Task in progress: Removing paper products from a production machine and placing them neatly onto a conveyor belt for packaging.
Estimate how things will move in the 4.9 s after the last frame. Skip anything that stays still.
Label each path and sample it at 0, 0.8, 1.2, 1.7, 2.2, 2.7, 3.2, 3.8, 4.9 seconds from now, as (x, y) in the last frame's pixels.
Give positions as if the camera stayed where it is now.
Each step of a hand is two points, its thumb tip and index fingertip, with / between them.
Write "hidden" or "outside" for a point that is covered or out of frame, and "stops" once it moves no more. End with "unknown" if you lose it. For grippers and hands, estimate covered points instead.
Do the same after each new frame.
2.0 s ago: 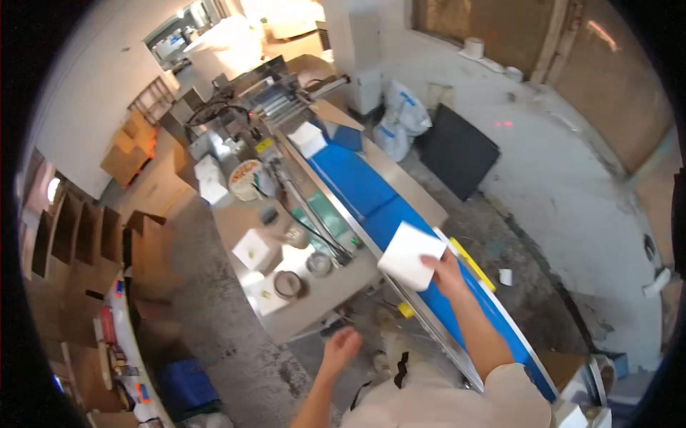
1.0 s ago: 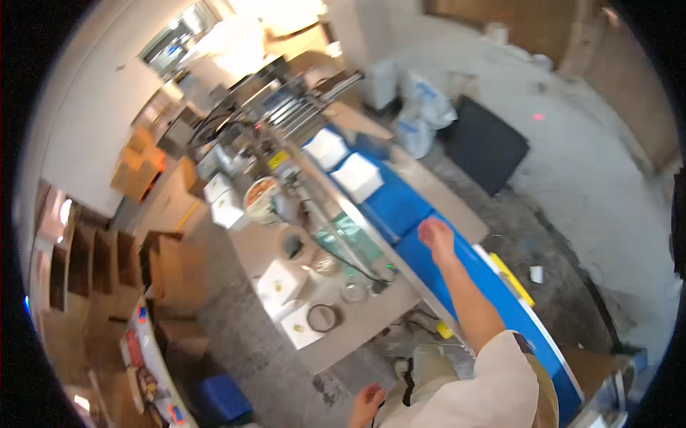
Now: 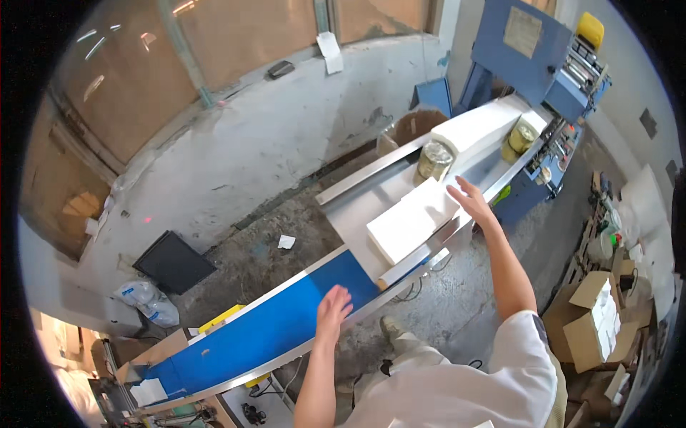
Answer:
white napkin stack: (397, 233) (304, 325) (245, 415) outside outside (201, 421) (160, 380) (166, 387) (166, 387)
white napkin stack: (431, 205) (431, 205) (431, 205) (431, 205) (431, 205) (431, 205) (431, 205) (431, 205) (368, 244)
left hand: (344, 293)/(344, 289) (299, 342)/(295, 324) (254, 422)/(241, 406) outside outside outside/(209, 426) outside (272, 426)/(273, 424) (363, 260)/(365, 258)
right hand: (454, 191)/(459, 183) (329, 275)/(321, 279) (251, 412)/(232, 381) outside outside (203, 408)/(198, 392) (162, 374)/(170, 369) (176, 373)/(182, 371) (380, 237)/(381, 231)

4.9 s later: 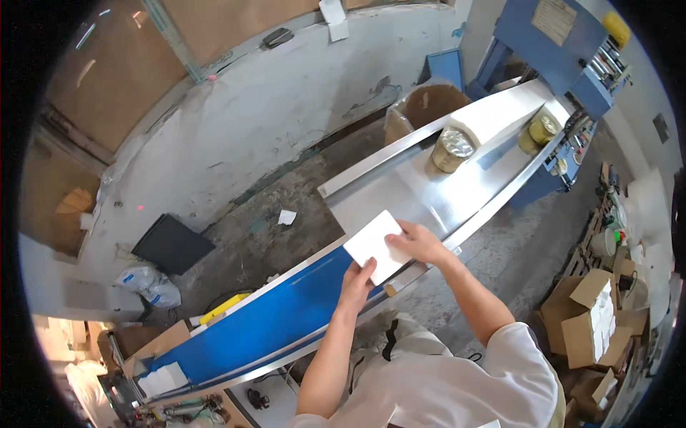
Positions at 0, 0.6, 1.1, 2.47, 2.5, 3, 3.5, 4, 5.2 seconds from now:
white napkin stack: (378, 246) (217, 425) outside (187, 371) (188, 372) (187, 373) (187, 373) hidden hidden
left hand: (372, 261)/(374, 255) (244, 407)/(219, 394) outside (257, 408)/(255, 405) (258, 408)/(257, 406) (290, 412)/(286, 407) (360, 389)/(355, 380) (504, 327)/(500, 322) (556, 227)/(551, 225)
right hand: (392, 238)/(393, 228) (256, 399)/(212, 370) (214, 426)/(172, 427) (194, 362)/(202, 354) (194, 363)/(202, 355) (213, 356)/(216, 353) (400, 335)/(394, 329) (539, 299)/(534, 296) (591, 220)/(588, 221)

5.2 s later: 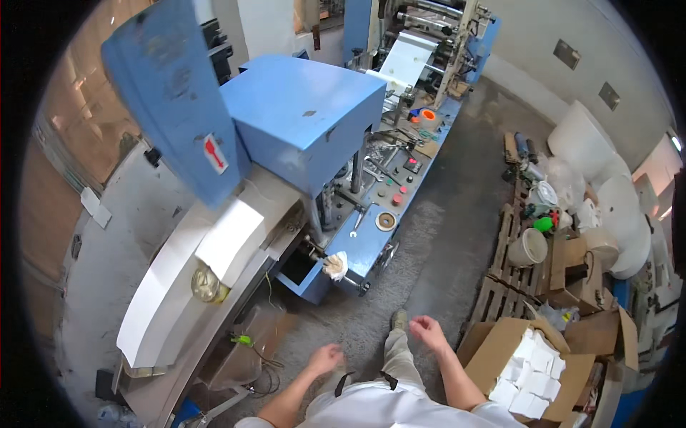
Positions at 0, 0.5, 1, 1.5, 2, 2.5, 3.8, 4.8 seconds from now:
left hand: (343, 356)/(341, 349) (349, 381)/(350, 385) (356, 339)/(358, 340) (337, 353)/(338, 352) (367, 348)/(363, 352) (400, 332)/(399, 336) (402, 340)/(407, 342) (392, 338)/(395, 341)
right hand: (413, 323)/(414, 320) (414, 245)/(414, 245) (419, 267)/(421, 268) (421, 271)/(423, 273) (424, 194)/(425, 195) (411, 170)/(419, 174) (416, 178)/(417, 177) (407, 187)/(408, 184)

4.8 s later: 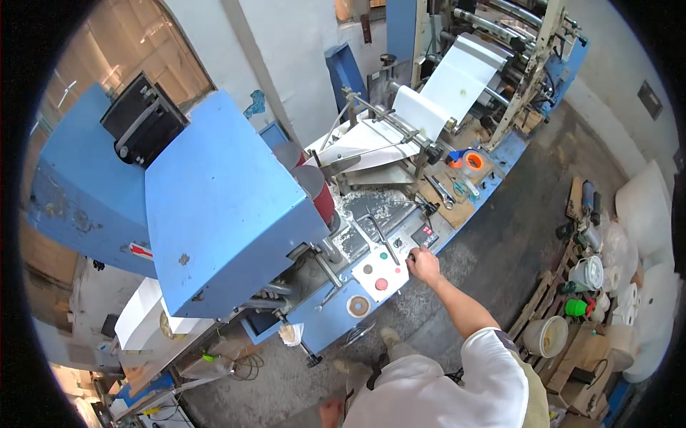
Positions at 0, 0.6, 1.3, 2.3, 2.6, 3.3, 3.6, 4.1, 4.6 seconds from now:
right hand: (411, 261)/(415, 257) (414, 261)/(414, 256) (415, 261)/(413, 256) (415, 261)/(412, 256) (416, 261)/(412, 257) (410, 271)/(407, 267) (403, 292)/(400, 288) (404, 288)/(401, 283) (357, 357)/(354, 353)

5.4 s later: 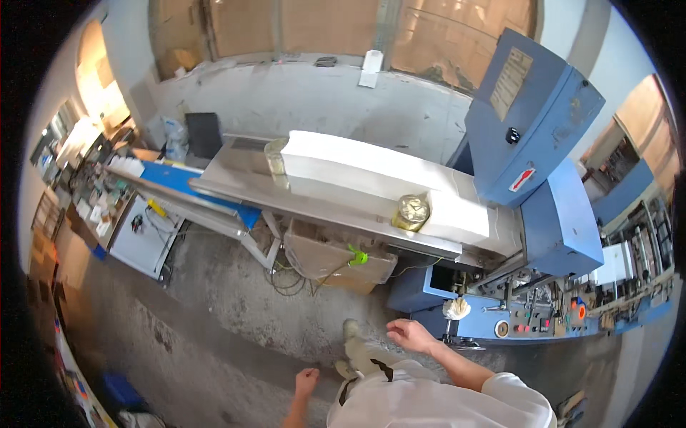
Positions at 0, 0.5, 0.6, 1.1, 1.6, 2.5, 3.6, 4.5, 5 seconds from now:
tape-wrapped cylindrical weight: (277, 157) (277, 157) (277, 157) (277, 157) (278, 153) (325, 186) (317, 170) (331, 184) (325, 189)
white napkin stack with gold logo: hidden hidden hidden (310, 150) (310, 150) (307, 146) (231, 142) stops
left hand: (320, 370)/(320, 372) (280, 306)/(281, 309) (271, 286)/(273, 289) (257, 222)/(261, 225) (226, 180)/(230, 181) (317, 151)/(302, 142) (218, 148)/(221, 145) (336, 155)/(322, 142) (336, 156)/(322, 143)
right hand: (393, 335)/(392, 327) (335, 270)/(335, 265) (327, 257)/(327, 254) (281, 196)/(281, 190) (277, 164)/(277, 141) (322, 205)/(322, 175) (291, 168)/(303, 157) (327, 174)/(333, 166) (315, 173)/(322, 165)

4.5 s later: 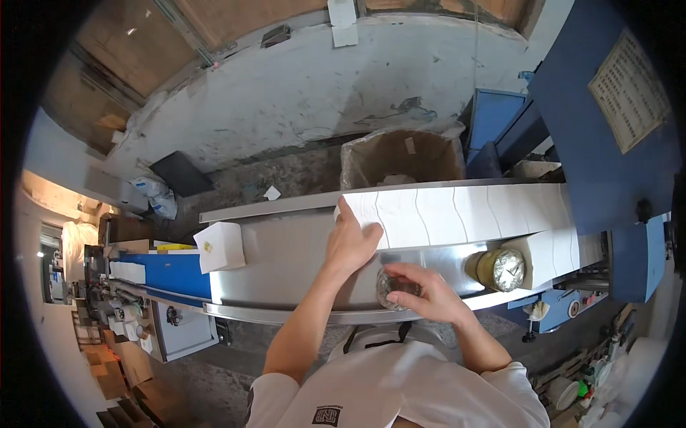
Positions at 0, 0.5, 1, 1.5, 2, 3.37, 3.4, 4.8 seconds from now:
white napkin stack with gold logo: (362, 220) (358, 222) (321, 234) (245, 253) stops
white napkin stack with gold logo: (402, 218) (402, 218) (402, 218) (402, 218) (402, 218) (357, 228) (344, 231) (279, 239)
left hand: (378, 226)/(341, 200) (379, 227)/(341, 200) (302, 240)/(295, 219) (302, 263)/(298, 241) (321, 254)/(309, 239) (334, 229)/(317, 205) (320, 233)/(307, 211) (443, 214)/(412, 179)
right hand: (395, 298)/(393, 268) (377, 300)/(374, 271) (369, 285)/(365, 258) (379, 280)/(375, 251) (380, 284)/(380, 257) (408, 276)/(410, 252) (405, 277)/(407, 252) (450, 290)/(447, 261)

